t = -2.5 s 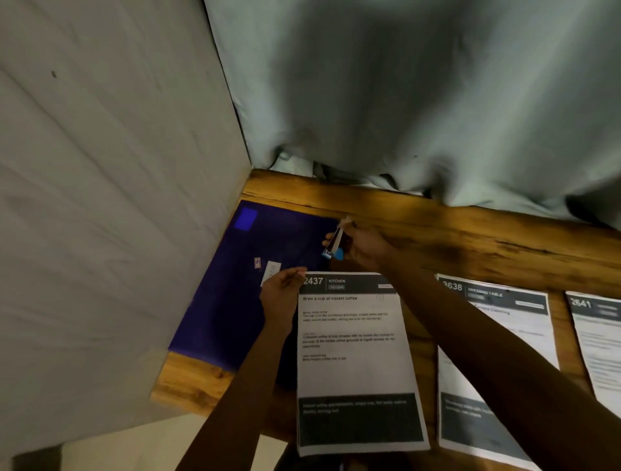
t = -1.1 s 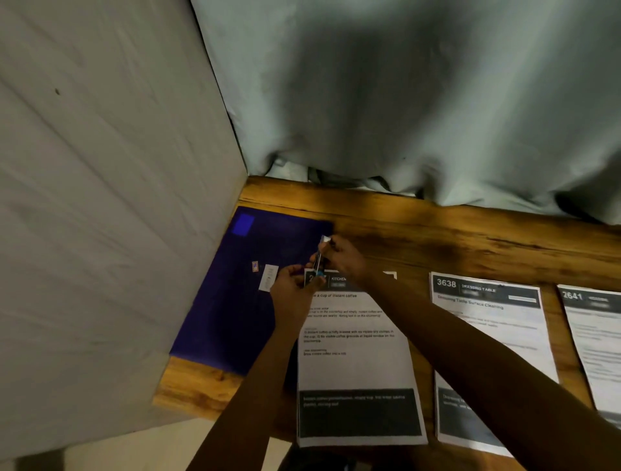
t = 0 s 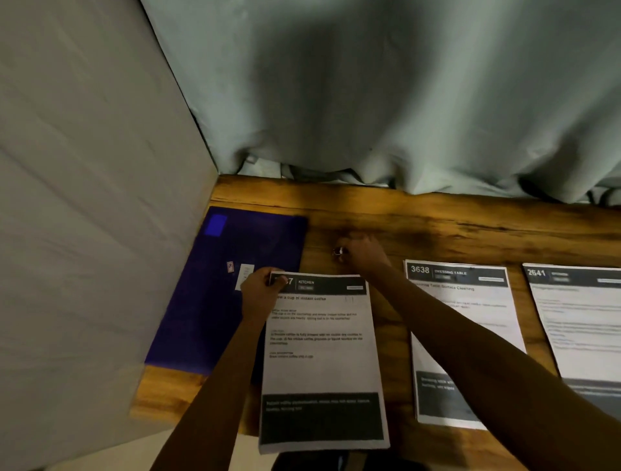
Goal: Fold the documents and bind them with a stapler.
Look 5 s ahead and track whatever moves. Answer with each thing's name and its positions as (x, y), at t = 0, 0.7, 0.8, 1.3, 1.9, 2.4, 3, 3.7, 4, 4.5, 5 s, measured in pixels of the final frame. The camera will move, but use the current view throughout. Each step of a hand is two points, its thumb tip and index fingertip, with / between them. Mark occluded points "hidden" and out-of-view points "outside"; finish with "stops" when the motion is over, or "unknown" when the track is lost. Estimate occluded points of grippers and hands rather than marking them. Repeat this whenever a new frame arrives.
small silver and blue stapler: (341, 252) (357, 250) stops
paper set numbered 3638: (470, 335) (470, 335) (470, 335) (458, 341) (461, 351) (464, 351) (474, 355) (475, 367) (472, 359) (474, 352) (476, 351)
left hand: (283, 277)/(282, 274) (325, 283)/(317, 265) (348, 292)/(341, 272) (427, 335)/(412, 304) (433, 340)/(412, 310) (429, 323)/(414, 299) (425, 312)/(419, 301) (424, 296)/(404, 286) (420, 291)/(414, 288) (427, 284)/(424, 289) (426, 287)/(427, 291)
right hand: (339, 254)/(337, 242) (421, 284)/(423, 270) (451, 301)/(460, 286) (492, 340)/(523, 328) (501, 333)/(523, 323) (493, 326)/(517, 306) (464, 291)/(464, 258) (453, 282)/(446, 280) (453, 275)/(446, 273) (446, 264)/(435, 259) (439, 265)/(430, 259)

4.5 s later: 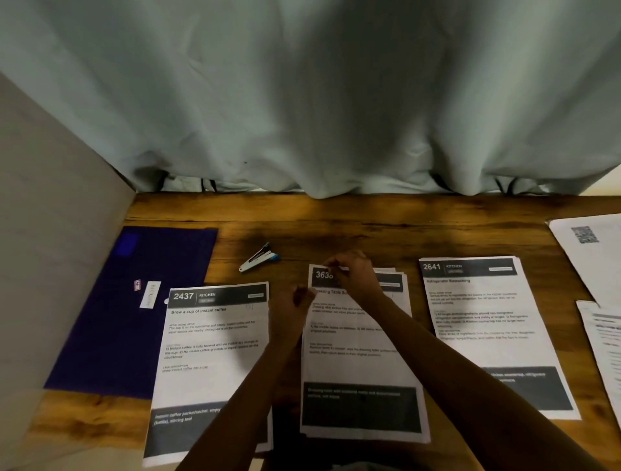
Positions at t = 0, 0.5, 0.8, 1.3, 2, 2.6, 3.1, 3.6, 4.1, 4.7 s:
paper set numbered 3638: (362, 350) (363, 349) (367, 352) (373, 354) (376, 354) (370, 351) stops
left hand: (312, 289)/(309, 293) (312, 291)/(313, 295) (315, 295)/(315, 303) (302, 291)/(296, 285) (321, 281)/(316, 281) (319, 281)/(319, 287) (319, 276)/(317, 273) (308, 285)/(306, 282) (320, 288)/(313, 268) (317, 283)/(315, 267)
right hand: (334, 267)/(326, 263) (325, 268)/(319, 263) (327, 271)/(321, 268) (337, 276)/(332, 275) (341, 275)/(337, 274) (333, 268)/(329, 265) (334, 270)/(328, 265) (340, 279)/(334, 276) stops

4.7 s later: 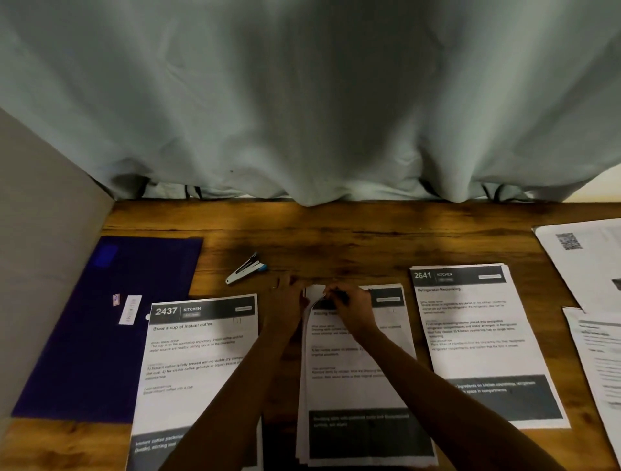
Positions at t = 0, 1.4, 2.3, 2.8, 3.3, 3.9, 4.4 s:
paper set numbered 3638: (364, 369) (363, 372) (369, 384) (371, 386) (370, 385) (364, 379) (358, 382)
left hand: (308, 295)/(305, 278) (311, 290)/(313, 288) (311, 302)/(305, 293) (319, 305)/(317, 302) (315, 306)/(316, 300) (304, 297)/(304, 292) (301, 300)/(299, 291)
right hand: (334, 294)/(327, 291) (327, 288)/(323, 286) (332, 298)/(326, 300) (334, 299)/(328, 297) (330, 297)/(324, 293) (316, 291)/(312, 291) (312, 293)/(306, 289)

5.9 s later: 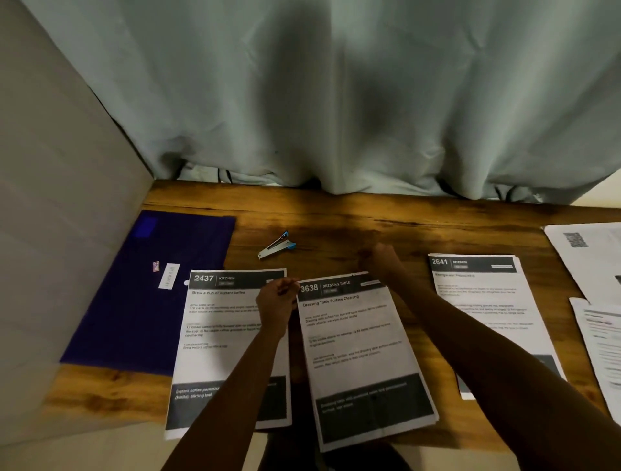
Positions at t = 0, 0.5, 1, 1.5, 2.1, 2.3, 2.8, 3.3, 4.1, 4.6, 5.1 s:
small silver and blue stapler: (277, 246) (271, 250) (323, 241) (336, 255) (331, 264) (333, 264) (331, 262) (360, 229) (373, 253) stops
paper set numbered 3638: (360, 353) (360, 349) (361, 348) (365, 349) (366, 347) (366, 346) (367, 346) (367, 347) (362, 341) (329, 317) (284, 310)
left hand: (296, 284)/(296, 279) (297, 284)/(297, 279) (301, 279)/(302, 275) (313, 270)/(313, 267) (317, 271)/(316, 264) (324, 273)/(319, 267) (330, 278)/(326, 278) (322, 285)/(316, 280) (312, 277)/(312, 279) (278, 267)/(281, 265) (207, 259)/(217, 266)
right hand: (359, 262)/(356, 255) (285, 255)/(272, 234) (327, 251)/(326, 237) (337, 267)/(331, 249) (331, 273)/(326, 260) (326, 273)/(325, 259) (329, 269)/(330, 257) (362, 239)/(361, 226) (405, 243)/(399, 247) (357, 292)/(369, 274) (318, 281)/(316, 277)

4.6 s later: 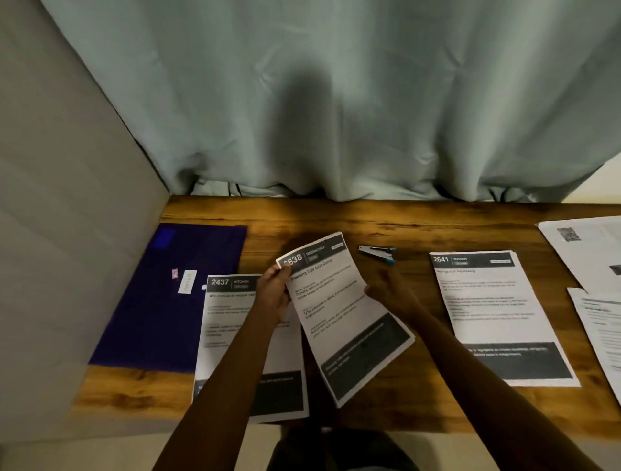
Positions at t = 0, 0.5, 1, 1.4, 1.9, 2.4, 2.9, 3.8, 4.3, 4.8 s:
paper set numbered 3638: (340, 313) (297, 306) (260, 339) (261, 339) (251, 336) stops
paper set numbered 2641: (499, 316) (499, 316) (499, 316) (499, 316) (499, 316) (499, 316) (483, 316) (458, 340) (474, 354) (461, 357)
left hand: (290, 266)/(293, 265) (225, 260)/(235, 266) (210, 317)/(211, 298) (224, 314)/(212, 293) (324, 292)/(311, 268) (423, 313)/(405, 286) (455, 325)/(442, 293) (422, 337)/(409, 315) (416, 315)/(393, 297) (410, 310)/(404, 306)
right hand: (365, 288)/(375, 271) (328, 278)/(326, 275) (293, 323)/(306, 309) (294, 327)/(311, 308) (373, 311)/(382, 293) (503, 313)/(523, 300) (522, 327)/(540, 312) (527, 344)/(524, 340) (544, 362)/(544, 357) (519, 364)/(527, 354)

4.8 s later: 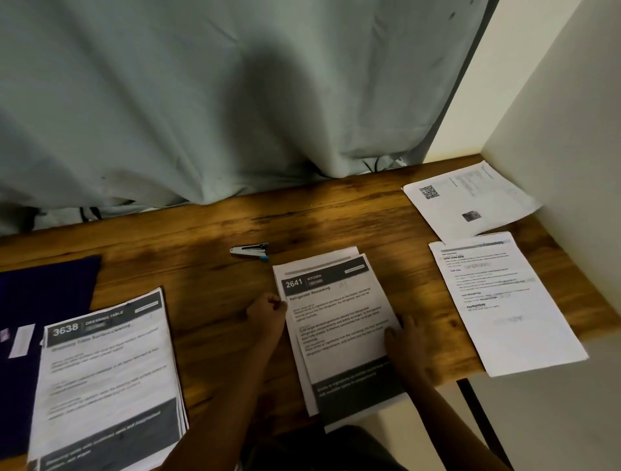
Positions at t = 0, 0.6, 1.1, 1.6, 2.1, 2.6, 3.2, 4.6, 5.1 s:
paper set numbered 2641: (343, 336) (312, 332) (319, 336) (333, 335) (334, 325) (339, 329) (339, 326) stops
left hand: (284, 304)/(279, 301) (265, 304)/(256, 298) (271, 306)/(266, 300) (289, 300)/(285, 289) (272, 289)/(275, 297) (285, 286)/(275, 285) (282, 278)/(281, 282) (281, 281)/(285, 289) (284, 284)/(291, 295)
right hand: (388, 329)/(395, 317) (361, 314)/(368, 298) (357, 300)/(370, 285) (344, 305)/(353, 274) (311, 267)/(303, 265) (320, 269)/(311, 268) (311, 260)/(305, 255) (287, 261)/(282, 259) (291, 262)/(287, 261)

